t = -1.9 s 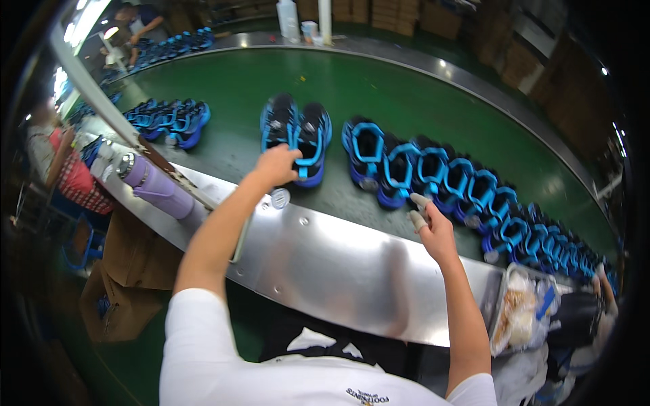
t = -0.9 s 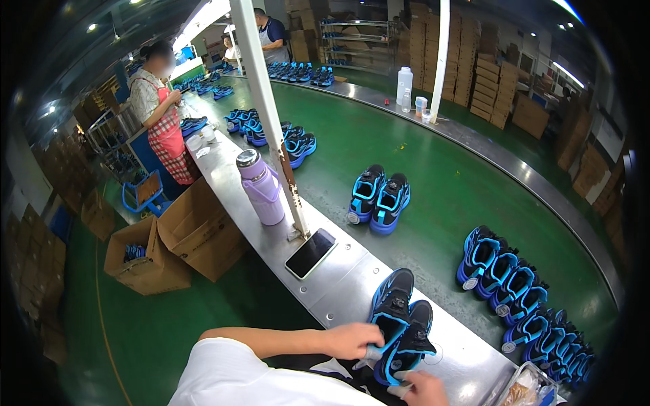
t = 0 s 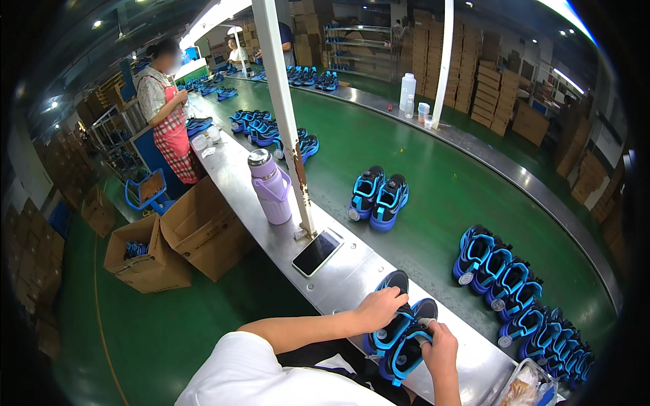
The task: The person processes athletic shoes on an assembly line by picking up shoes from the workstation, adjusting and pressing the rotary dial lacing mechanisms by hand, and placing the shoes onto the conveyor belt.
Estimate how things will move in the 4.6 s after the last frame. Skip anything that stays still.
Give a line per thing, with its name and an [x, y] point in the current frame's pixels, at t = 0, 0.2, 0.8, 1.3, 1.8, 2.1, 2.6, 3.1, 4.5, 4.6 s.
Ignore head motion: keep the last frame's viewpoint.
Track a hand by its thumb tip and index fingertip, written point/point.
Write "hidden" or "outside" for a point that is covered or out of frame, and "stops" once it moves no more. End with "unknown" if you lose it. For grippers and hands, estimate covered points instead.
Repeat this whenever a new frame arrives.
black and blue dial sneaker: [386, 310] [386, 310] [396, 318] [403, 314] [403, 314] [403, 314] [398, 317] [397, 320] [406, 325] [406, 325]
black and blue dial sneaker: [410, 340] [410, 342] [416, 349] [418, 343] [415, 346] [418, 349] [419, 347] [414, 350] [429, 350] [432, 353]
left hand: [390, 312]/[408, 299] [386, 326]/[408, 319] [397, 338]/[405, 334] [411, 352]/[444, 337] [397, 371]/[413, 367] [397, 377]/[418, 372] [405, 322]/[410, 317] [407, 332]/[414, 330] [416, 364]/[420, 369] [415, 367]/[422, 369]
right hand: [420, 342]/[425, 324] [413, 354]/[418, 332] [413, 363]/[415, 346] [413, 364]/[434, 336] [410, 371]/[429, 353] [440, 384]/[445, 369] [419, 359]/[422, 343] [415, 366]/[415, 350] [428, 360]/[430, 339] [431, 363]/[434, 340]

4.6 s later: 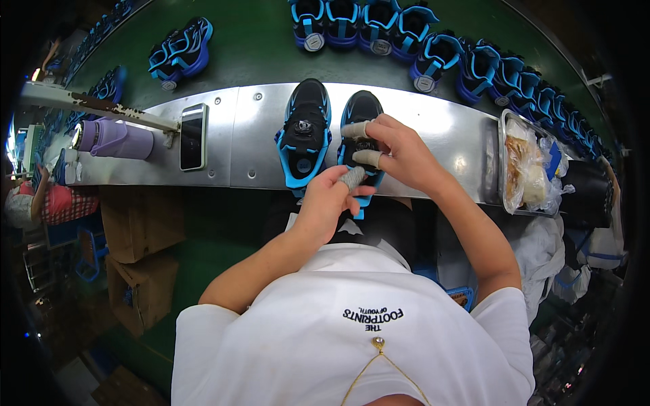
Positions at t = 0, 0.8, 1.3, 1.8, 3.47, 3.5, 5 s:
left hand: [353, 173]/[364, 169] [359, 174]/[372, 176] [359, 177]/[371, 178] [359, 178]/[371, 182] [359, 180]/[362, 175] [353, 182]/[358, 179] [363, 181]/[371, 184]
right hand: [366, 157]/[347, 130] [366, 163]/[346, 128] [363, 160]/[348, 127] [367, 158]/[364, 137] [370, 117]/[363, 101] [371, 118]/[365, 100] [366, 163]/[367, 142]

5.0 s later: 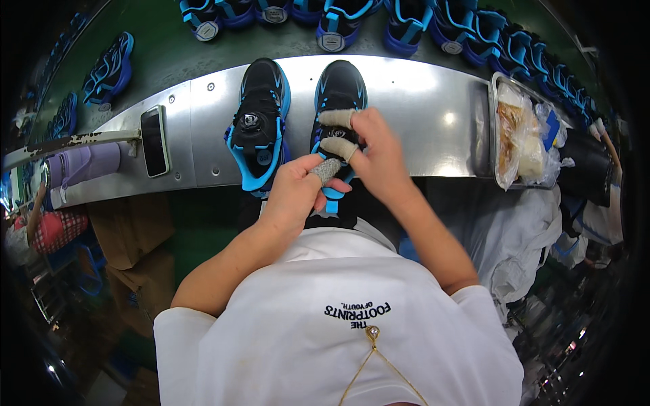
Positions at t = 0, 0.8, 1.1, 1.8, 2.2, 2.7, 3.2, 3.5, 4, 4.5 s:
black and blue dial sneaker: [338, 130] [336, 131] [335, 134] [339, 159] [335, 160] [335, 158] [341, 157] [342, 151] [341, 152] [345, 144]
left hand: [330, 166]/[340, 168] [305, 182]/[325, 173] [291, 134]/[321, 121] [303, 146]/[324, 137] [311, 139]/[325, 134] [306, 138]/[321, 131] [299, 139]/[322, 122] [300, 217]/[322, 200] [325, 211]/[338, 197] [326, 207]/[345, 196]
right hand: [332, 147]/[330, 123] [375, 97]/[369, 68] [354, 103]/[345, 78] [344, 94]/[327, 81] [341, 97]/[323, 88] [351, 101]/[338, 90] [370, 102]/[355, 88] [368, 128]/[364, 105] [341, 136]/[343, 97] [369, 155]/[368, 123]

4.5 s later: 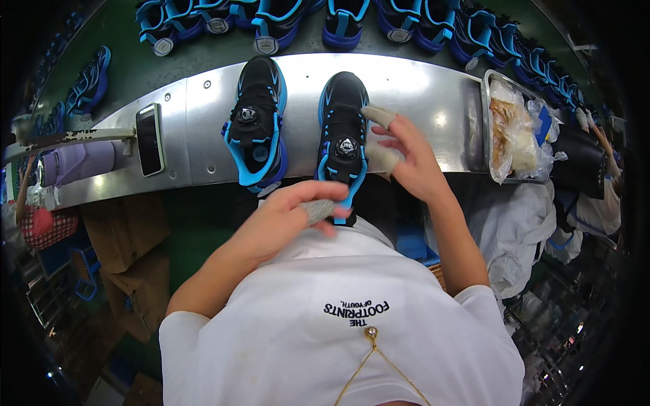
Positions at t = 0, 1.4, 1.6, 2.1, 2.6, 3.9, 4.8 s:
black and blue dial sneaker: [257, 122] [242, 126] [239, 124] [240, 126] [241, 127] [215, 120] [157, 29]
black and blue dial sneaker: [343, 140] [381, 113] [381, 113] [381, 113] [381, 113] [278, 92] [221, 16]
black and blue dial sneaker: [245, 12] [245, 12] [245, 12] [245, 12] [245, 12] [245, 12] [371, 2]
black and blue dial sneaker: [277, 24] [277, 24] [277, 24] [277, 24] [277, 24] [277, 24] [423, 12]
left hand: [325, 204]/[344, 193] [243, 136]/[253, 108] [246, 141]/[255, 112] [252, 136]/[252, 108] [256, 140]/[238, 118] [284, 191]/[294, 140] [228, 68]/[213, 55]
right hand: [367, 151]/[365, 120] [243, 79]/[241, 57] [238, 80]/[238, 59] [240, 81]/[236, 60] [239, 80]/[236, 61] [257, 19]/[269, 9] [363, 14]/[382, 2]

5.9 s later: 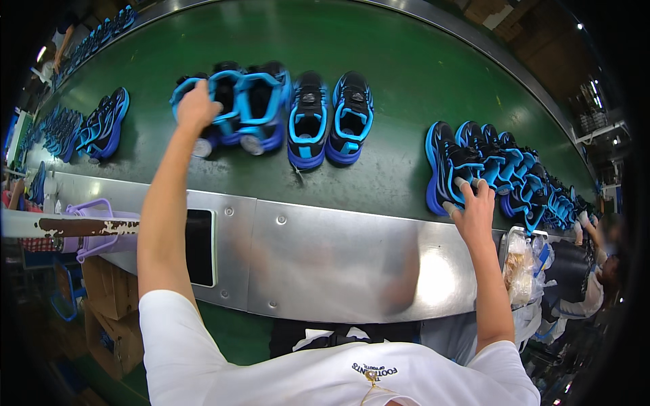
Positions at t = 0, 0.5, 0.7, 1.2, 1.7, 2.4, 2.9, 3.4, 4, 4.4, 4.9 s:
black and blue dial sneaker: [193, 110] [193, 117] [171, 167] [278, 251] [303, 263] [313, 284] [307, 284] [308, 290] [314, 293] [312, 293] [314, 299]
black and blue dial sneaker: [225, 104] [243, 114] [229, 158] [329, 266] [349, 283] [358, 285] [359, 292] [361, 288] [363, 289] [360, 296] [362, 288]
black and blue dial sneaker: [263, 107] [290, 99] [347, 112] [385, 157] stops
left hand: [216, 106]/[205, 91] [219, 117]/[207, 109] [186, 179]/[178, 162] [307, 294]/[299, 285] [322, 306]/[319, 300] [302, 292]/[315, 269] [307, 296]/[332, 281] [297, 306]/[322, 290] [322, 334]/[337, 309] [317, 330]/[317, 303] [291, 316]/[288, 290]
right hand: [450, 205]/[460, 181] [283, 125]/[279, 104] [379, 135]/[371, 110] [413, 211]/[427, 183] [399, 230]/[400, 221] [375, 286]/[368, 268] [360, 298]/[356, 280] [375, 308]/[363, 290] [353, 317]/[359, 288] [362, 318]/[357, 296] [332, 332]/[313, 321]

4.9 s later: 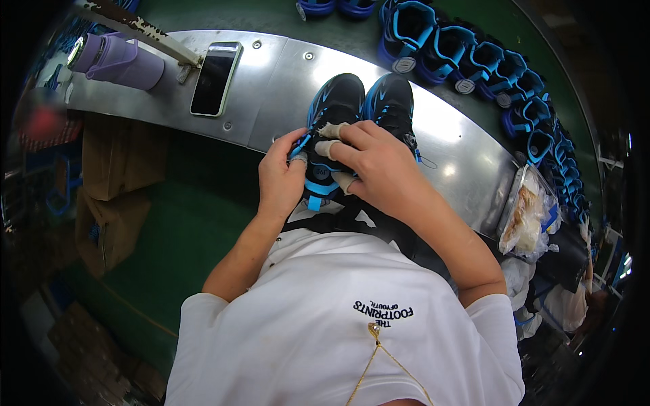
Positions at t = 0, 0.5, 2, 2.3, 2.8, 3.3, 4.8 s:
black and blue dial sneaker: [331, 137] [337, 139] [346, 142] [349, 143] [348, 139] [348, 139] [342, 153]
black and blue dial sneaker: [390, 122] [387, 137] [399, 142] [403, 144] [406, 144] [408, 146] [401, 152]
left hand: [299, 159]/[302, 129] [350, 155]/[353, 142] [339, 159]/[354, 131] [345, 159]/[362, 124] [383, 201]/[393, 190] [395, 173]/[408, 172] [349, 167]/[358, 135]
right hand: [345, 175]/[328, 148] [404, 157]/[392, 129] [401, 156]/[393, 130] [400, 159]/[396, 124] [399, 167]/[395, 126] [407, 162]/[404, 128] [326, 87]/[320, 68]

